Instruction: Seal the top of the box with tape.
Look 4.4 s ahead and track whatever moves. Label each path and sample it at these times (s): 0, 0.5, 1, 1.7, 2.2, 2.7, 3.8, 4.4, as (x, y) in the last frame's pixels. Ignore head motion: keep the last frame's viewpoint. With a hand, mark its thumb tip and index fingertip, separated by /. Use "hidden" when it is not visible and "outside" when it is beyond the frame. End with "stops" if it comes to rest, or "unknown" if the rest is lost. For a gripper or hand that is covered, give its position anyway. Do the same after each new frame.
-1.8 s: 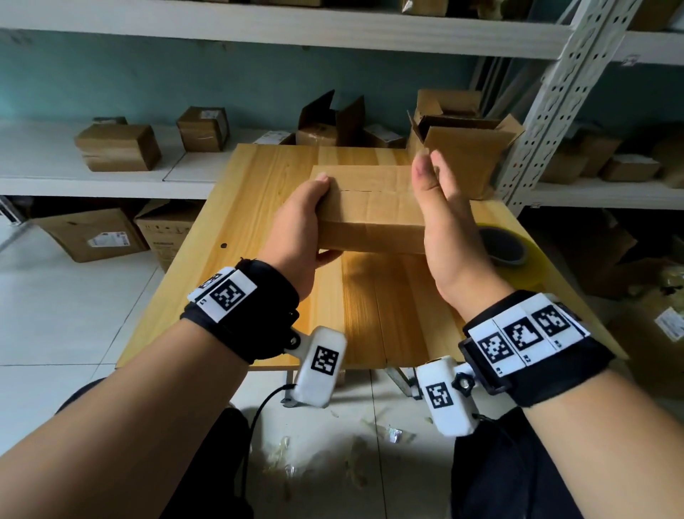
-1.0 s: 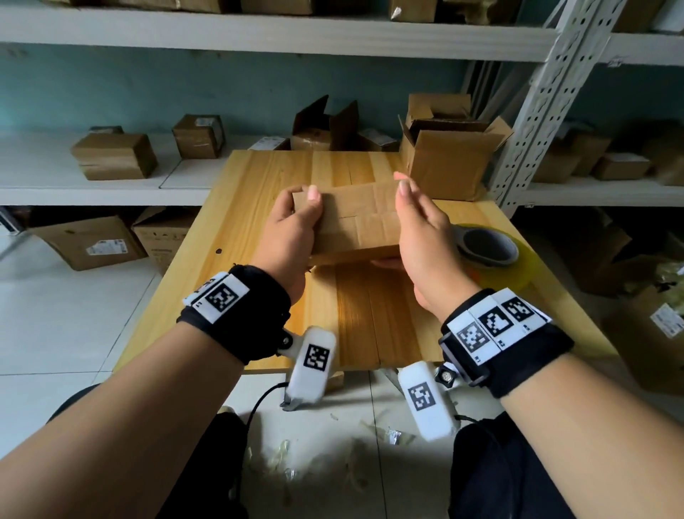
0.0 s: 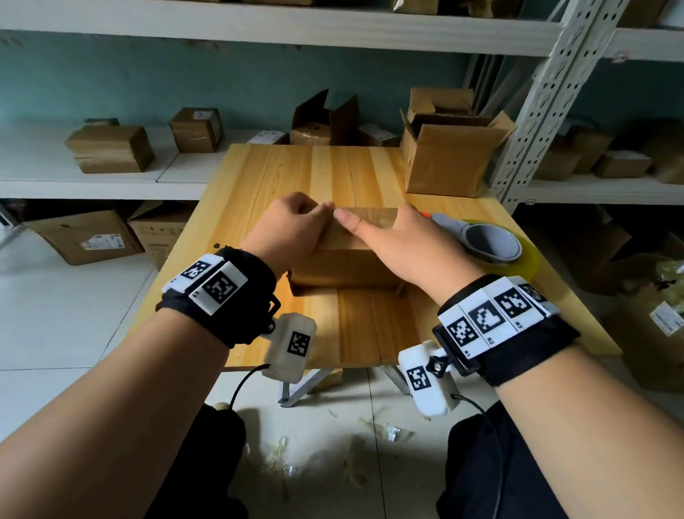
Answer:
left hand: (328, 190)/(322, 206) (301, 185)/(307, 198) (341, 193)/(310, 184) (339, 214)/(314, 236) (322, 207)/(309, 211) (322, 209)/(314, 217) (321, 210)/(315, 217) (337, 220)/(305, 205)
right hand: (344, 205)/(392, 211) (375, 199)/(396, 202) (356, 200)/(379, 196) (346, 219)/(360, 217) (336, 234)/(387, 209) (338, 235)/(381, 233) (349, 270)/(393, 208) (353, 228)/(396, 228)

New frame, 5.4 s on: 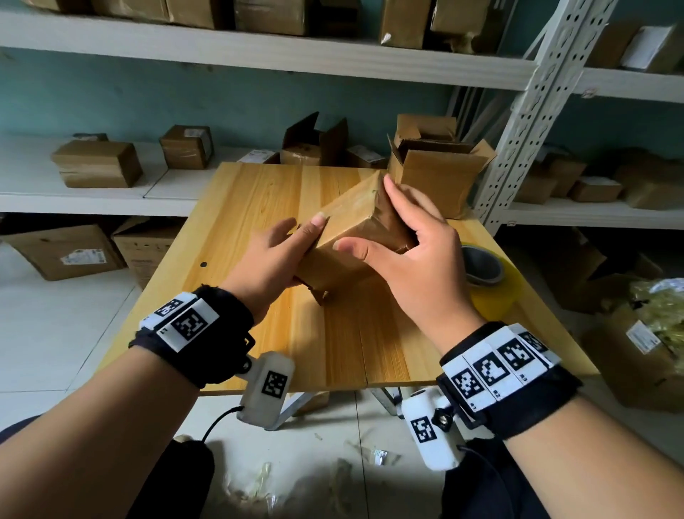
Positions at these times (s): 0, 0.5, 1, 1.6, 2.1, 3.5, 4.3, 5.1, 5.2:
small brown cardboard box: (355, 232) (350, 227) (347, 212) (344, 232) (334, 223) (330, 210) (351, 208) (345, 231) (347, 230)
left hand: (328, 211)/(308, 227) (311, 212)/(325, 242) (317, 193)/(297, 193) (307, 196)/(302, 196) (320, 195)/(293, 175) (270, 179)/(271, 170) (295, 196)/(292, 196) (318, 195)/(322, 214) (318, 195)/(320, 219)
right hand: (346, 239)/(391, 177) (330, 246)/(371, 178) (371, 203)/(416, 157) (416, 197)/(396, 223) (395, 191)/(372, 204) (368, 195)/(402, 154) (396, 178)/(410, 145) (395, 186)/(387, 184) (395, 184)/(387, 182)

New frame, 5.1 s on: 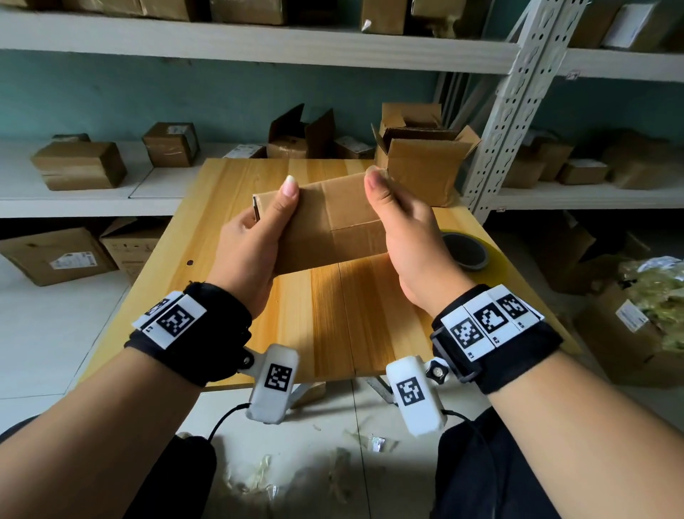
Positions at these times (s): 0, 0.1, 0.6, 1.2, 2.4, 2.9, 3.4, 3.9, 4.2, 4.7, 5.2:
small brown cardboard box: (327, 223) (328, 221) (320, 221) (327, 228) (325, 232) (348, 225) (321, 210) (316, 219) (320, 218) (340, 205) (350, 197)
left hand: (297, 187)/(303, 207) (296, 187)/(301, 211) (279, 175)/(283, 184) (290, 184)/(298, 194) (283, 197)/(272, 185) (300, 183)/(294, 172) (275, 166)/(268, 179) (266, 170)/(278, 202) (267, 170)/(278, 187) (303, 191)/(271, 153) (316, 218)/(281, 161)
right hand: (374, 175)/(367, 174) (374, 173)/(367, 171) (361, 178)/(363, 175) (375, 179)/(362, 215) (379, 170)/(358, 193) (421, 171)/(408, 202) (383, 173)/(362, 184) (356, 192)/(369, 218) (360, 193)/(366, 210) (337, 207)/(369, 178) (350, 192)/(405, 158)

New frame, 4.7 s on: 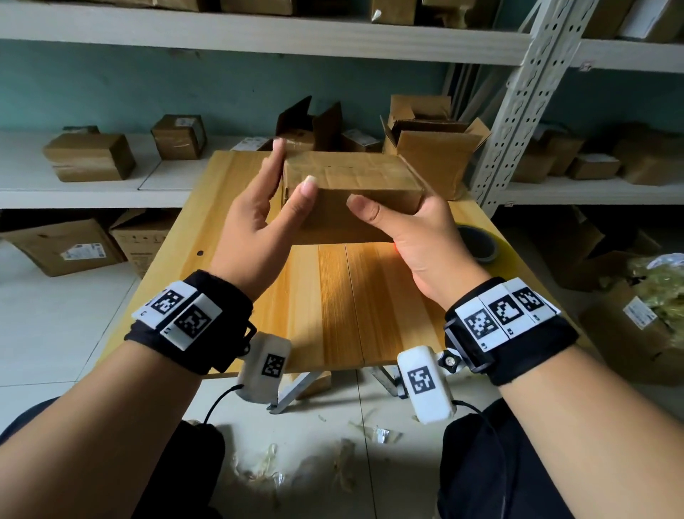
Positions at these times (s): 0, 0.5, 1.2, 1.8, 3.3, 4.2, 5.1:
small brown cardboard box: (351, 196) (360, 188) (331, 181) (337, 178) (319, 156) (337, 157) (315, 183)
left hand: (315, 181)/(282, 143) (327, 209)/(292, 151) (306, 176)/(299, 170) (278, 187)/(290, 182) (256, 164)/(252, 167) (276, 167)/(268, 139) (253, 174)/(262, 150)
right hand: (349, 198)/(379, 170) (362, 182)/(416, 149) (391, 160)/(399, 139) (361, 179)/(376, 158) (371, 159)/(372, 167) (397, 154)/(400, 160) (365, 180)/(368, 209)

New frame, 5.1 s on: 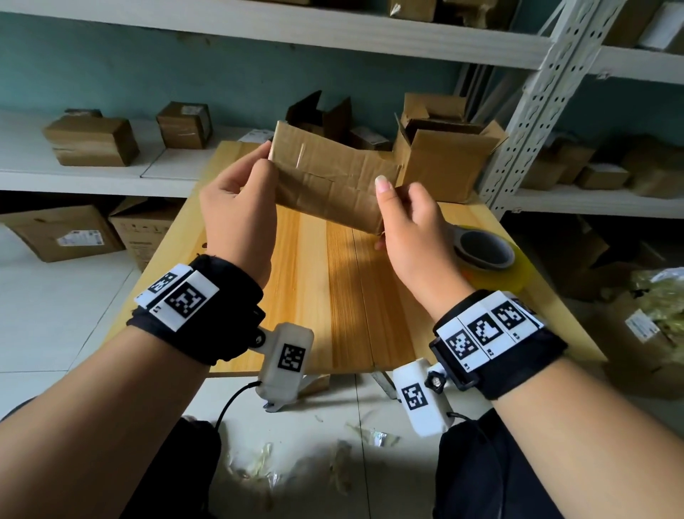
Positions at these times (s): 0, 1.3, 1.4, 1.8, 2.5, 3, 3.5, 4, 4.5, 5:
small brown cardboard box: (332, 179) (373, 178) (373, 179) (374, 187) (323, 175) (347, 190) (334, 200) (320, 179) (330, 180) (337, 184)
left hand: (267, 166)/(279, 141) (324, 173)/(311, 192) (322, 173)/(306, 193) (341, 175)/(317, 209) (242, 158)/(267, 180) (298, 167)/(309, 177) (280, 162)/(289, 175) (287, 174)/(259, 153) (273, 173)/(283, 176) (304, 206)/(272, 169)
right hand: (385, 178)/(385, 208) (410, 154)/(435, 148) (413, 157)/(430, 150) (441, 158)/(421, 200) (349, 178)/(381, 130) (356, 186)/(392, 163) (328, 213)/(365, 181) (369, 189)/(381, 173) (371, 179)/(389, 175) (366, 206)/(405, 162)

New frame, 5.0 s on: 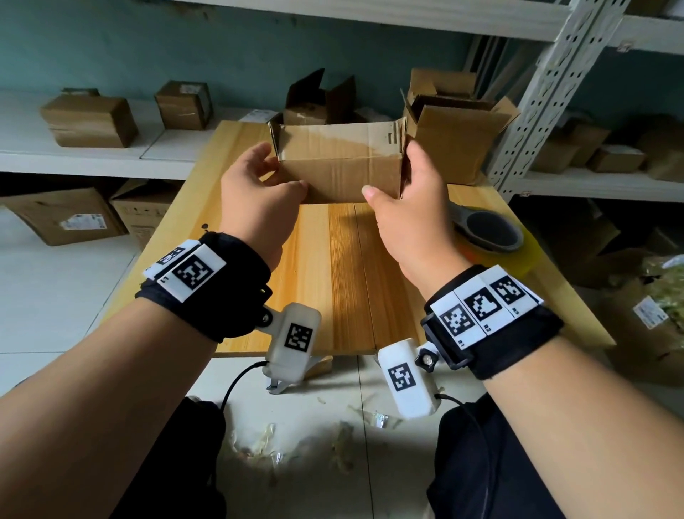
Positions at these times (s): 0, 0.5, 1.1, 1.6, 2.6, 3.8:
small brown cardboard box: (339, 162) (332, 196) (335, 205) (335, 205) (336, 202) (469, 141)
left hand: (305, 185)/(271, 146) (278, 150)/(280, 173) (234, 143)/(243, 163) (210, 166)/(224, 179) (280, 170)/(300, 185) (421, 129)/(419, 131)
right hand: (369, 184)/(411, 138) (381, 151)/(392, 177) (414, 145)/(412, 165) (453, 137)/(426, 151) (399, 139)/(403, 179) (553, 67)/(519, 117)

